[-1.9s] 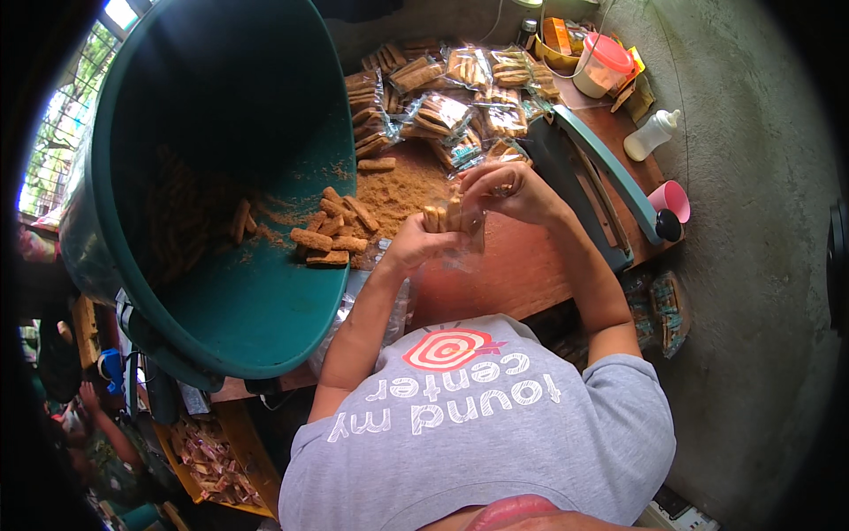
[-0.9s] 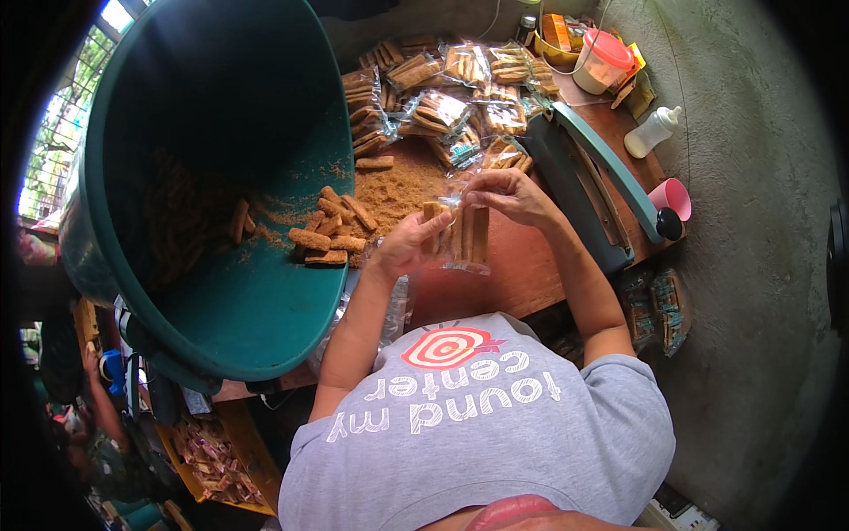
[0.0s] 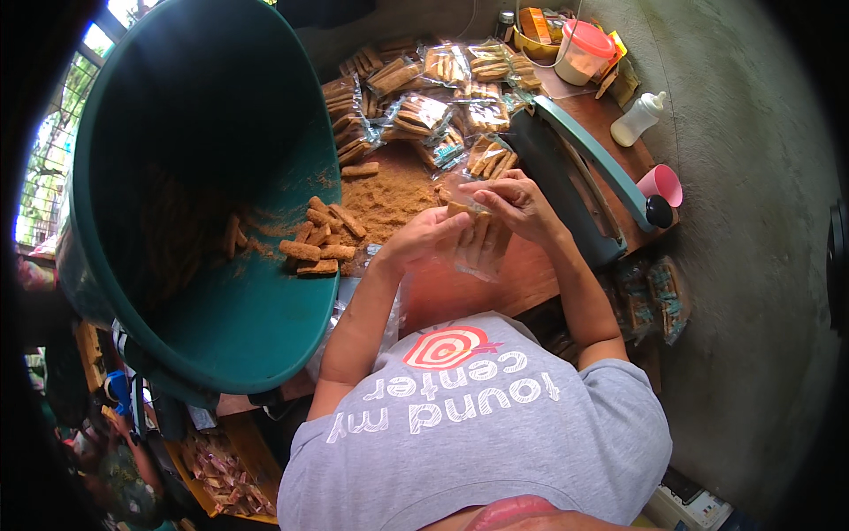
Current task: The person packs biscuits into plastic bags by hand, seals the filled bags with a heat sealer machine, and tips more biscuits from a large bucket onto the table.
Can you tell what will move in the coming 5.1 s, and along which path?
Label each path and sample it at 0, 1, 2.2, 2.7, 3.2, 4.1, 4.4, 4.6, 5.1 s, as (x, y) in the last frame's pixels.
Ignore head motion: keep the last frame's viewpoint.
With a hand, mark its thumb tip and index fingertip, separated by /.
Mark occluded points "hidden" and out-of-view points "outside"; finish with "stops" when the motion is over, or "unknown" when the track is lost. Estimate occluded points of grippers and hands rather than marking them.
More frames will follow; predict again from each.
clear plastic biscuit bag: (480, 239) (568, 201) (567, 193) (485, 249) (441, 84) stops
clear plastic biscuit bag: hidden hidden hidden hidden (386, 290) (397, 291) (419, 288) (416, 289) (408, 316)
bunch of brown biscuit sticks: (479, 236) (567, 203) (565, 194) (484, 247) (442, 88) stops
left hand: (461, 218)/(478, 219) (570, 172)/(574, 183) (561, 193)/(562, 190) (463, 213)/(459, 183) (377, 244)/(378, 229) (380, 269)/(376, 265) (389, 262)/(381, 269) (373, 255)/(391, 268) (405, 322)/(411, 311)
right hand: (475, 201)/(466, 194) (631, 192)/(633, 179) (635, 205)/(636, 184) (500, 243)/(498, 219) (421, 241)/(420, 226) (406, 259)/(407, 254) (407, 245)/(411, 250) (416, 230)/(421, 250) (314, 273)/(300, 225)

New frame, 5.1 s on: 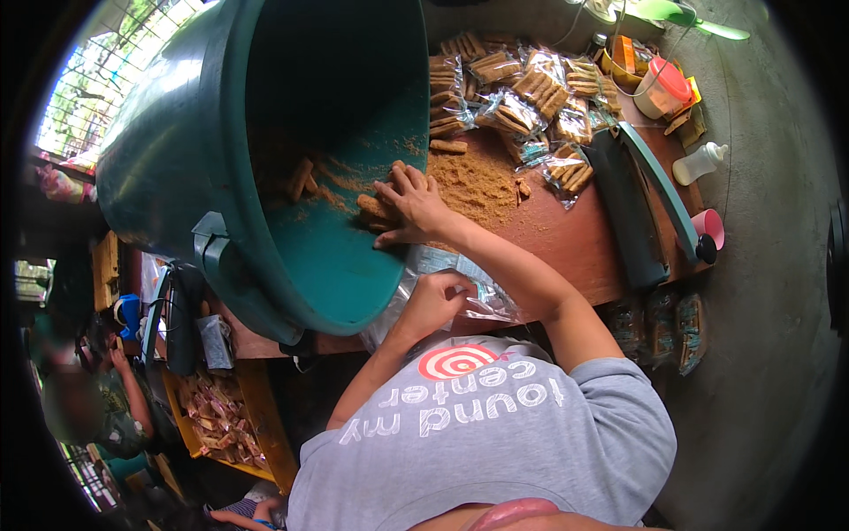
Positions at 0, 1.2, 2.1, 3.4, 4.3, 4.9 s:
clear plastic biscuit bag: (471, 292) (467, 269) (470, 264) (471, 265) (466, 247) (472, 171)
bunch of brown biscuit sticks: (387, 206) (472, 178) (481, 202) (451, 171) (501, 195) (508, 208)
left hand: (463, 298)/(470, 289) (435, 273)/(458, 254) (439, 269)/(460, 249) (436, 269)/(457, 251) (435, 246)/(457, 226) (467, 179)/(469, 158)
right hand: (381, 233)/(378, 183) (490, 175)/(497, 163) (490, 227)/(490, 198) (450, 187)/(457, 146) (495, 218)/(508, 173) (507, 236)/(520, 191)

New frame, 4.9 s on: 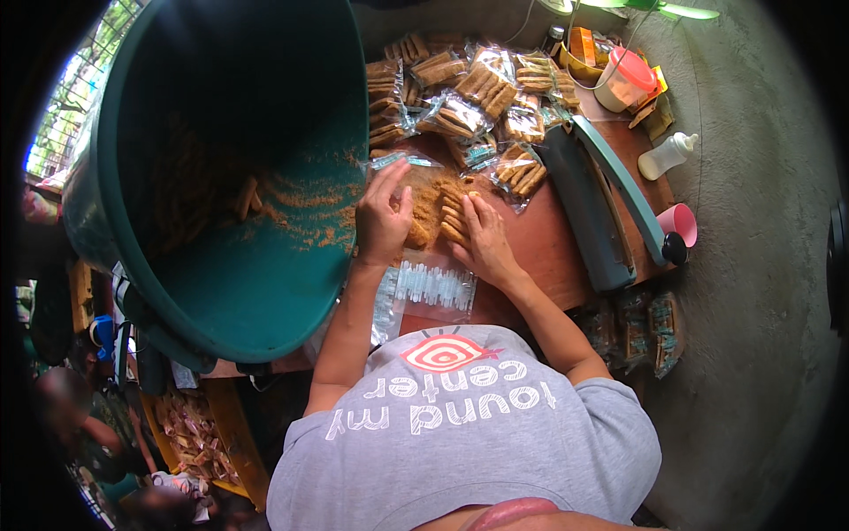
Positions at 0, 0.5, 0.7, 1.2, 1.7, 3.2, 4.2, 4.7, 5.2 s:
clear plastic biscuit bag: (405, 179) (404, 177) (404, 177) (426, 177) (437, 180) (500, 231) (582, 210) stops
teal heat sealer with lever: (621, 182) (621, 182) (621, 182) (621, 182) (621, 182) (621, 182) (603, 189) stops
bunch of brown biscuit sticks: (456, 215) (461, 212) (475, 202) (464, 199) (474, 188) (499, 231) (580, 211) stops
left hand: (406, 188)/(407, 164) (412, 188)/(414, 164) (414, 192)/(417, 165) (439, 210)/(456, 178) (452, 212)/(469, 175) (469, 189)/(519, 209) (583, 194)/(589, 192) (564, 204)/(565, 202) (565, 208)/(564, 207)
right hand: (457, 244)/(468, 196) (460, 240)/(469, 194) (465, 229)/(485, 179) (455, 221)/(481, 171) (456, 199)/(483, 155) (519, 200)/(506, 189) (646, 237)/(652, 222) stops

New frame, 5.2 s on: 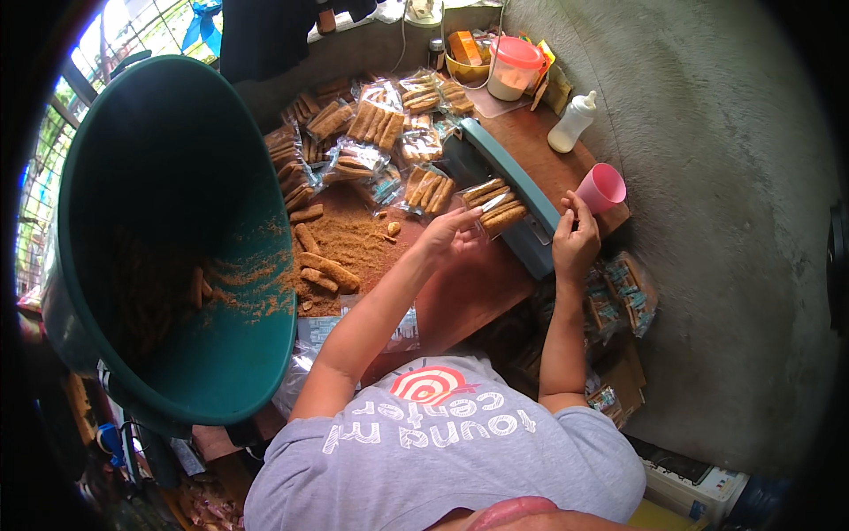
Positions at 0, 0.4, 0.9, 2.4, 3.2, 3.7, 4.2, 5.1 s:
clear plastic biscuit bag: (495, 206) (484, 200) (413, 266) (382, 74) stops
clear plastic biscuit bag: hidden hidden (379, 325) (394, 319) (382, 334) (385, 330) (362, 332) (359, 343)
bunch of brown biscuit sticks: (494, 207) (478, 205) (412, 268) (382, 74) stops
left hand: (479, 211)/(480, 210) (459, 219)/(464, 209) (334, 242)/(333, 226) (374, 291)/(374, 283) (366, 292)/(377, 302) (367, 330)/(365, 329) (341, 332)/(356, 314) (342, 341)/(351, 329)
right hand: (570, 212)/(569, 194) (543, 205)/(545, 184) (413, 279)/(401, 263) (389, 282)/(390, 277) (398, 306)/(397, 308) (344, 276)/(348, 260) (334, 265)/(330, 250) (321, 286)/(320, 255)

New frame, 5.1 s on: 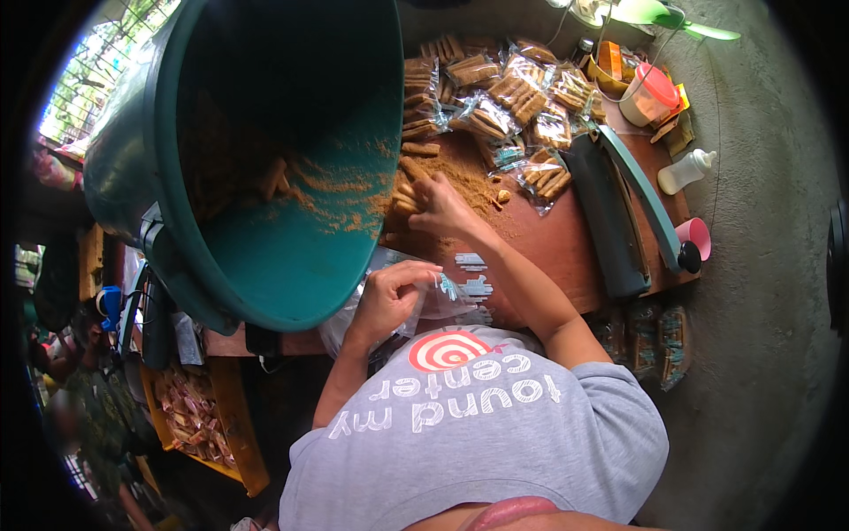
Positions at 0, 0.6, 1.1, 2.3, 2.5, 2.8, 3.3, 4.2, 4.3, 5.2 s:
clear plastic biscuit bag: (438, 292) (442, 291) (448, 281) (488, 178) (494, 177) (494, 175) (511, 175) (552, 236) (565, 236) (606, 227)
teal heat sealer with lever: (641, 191) (641, 191) (641, 191) (641, 191) (641, 191) (641, 191) (641, 191) (641, 191) (641, 191) (624, 197)
bunch of brown biscuit sticks: (410, 190) (413, 170) (413, 167) (510, 201) (509, 200) (512, 201) (527, 196) (553, 237) (568, 236) (606, 229)
left hand: (418, 285)/(434, 276) (410, 283)/(433, 273) (417, 274)/(441, 266) (483, 205)/(499, 182) (488, 214)/(505, 187) (492, 219)/(509, 187) (509, 215)/(532, 182) (540, 237)/(550, 224) (546, 228)/(569, 219) (606, 208)/(610, 210)
right hand: (409, 223)/(418, 193) (412, 199)/(416, 154) (418, 192)/(416, 150) (505, 226)/(530, 164) (503, 221)/(523, 164) (506, 218)/(522, 162) (518, 202)/(533, 149) (562, 213)/(559, 203) (588, 210)/(583, 191) (662, 249)/(671, 232)

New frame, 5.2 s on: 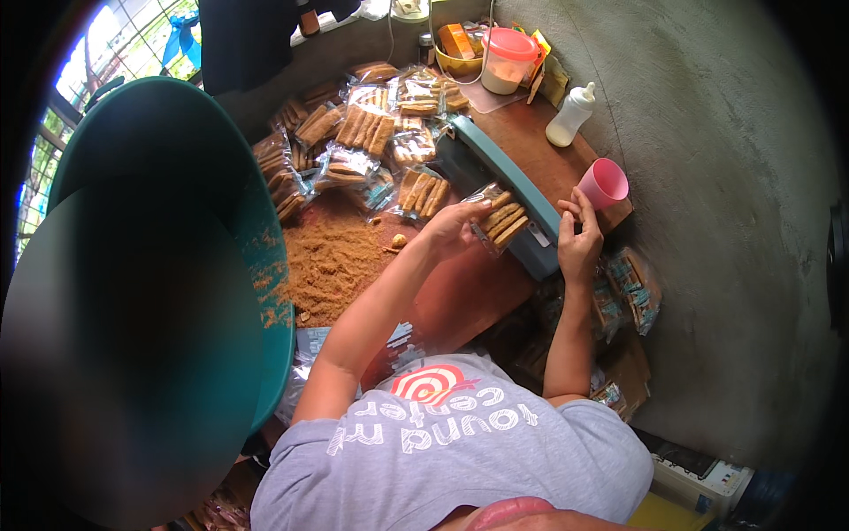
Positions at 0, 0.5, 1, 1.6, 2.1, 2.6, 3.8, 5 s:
clear plastic biscuit bag: (500, 216) (496, 215) (498, 212) (413, 301) (351, 135) (351, 135) (351, 135) hidden
clear plastic biscuit bag: hidden hidden hidden (393, 333) (383, 326) (389, 336) (324, 358) hidden
large green plastic bucket: (166, 259) (166, 259) (166, 259) (166, 259) (166, 259) (166, 259) (158, 299) (186, 268)
bunch of brown biscuit sticks: (501, 219) (499, 217) (500, 213) (413, 303) (351, 137) (351, 137) (351, 137) hidden
left hand: (490, 200)/(500, 197) (484, 213)/(490, 207) (487, 213)/(491, 207) (367, 276)/(365, 258) (373, 312)/(368, 291) (372, 307)/(374, 306) (295, 393)/(312, 371) (294, 377)/(310, 353)
right hand: (569, 211)/(572, 188) (571, 215)/(569, 193) (576, 209)/(576, 189) (417, 282)/(410, 266) (401, 305)/(399, 294) (381, 295)/(388, 299) (37, 248)/(53, 248) (243, 203)/(212, 225)

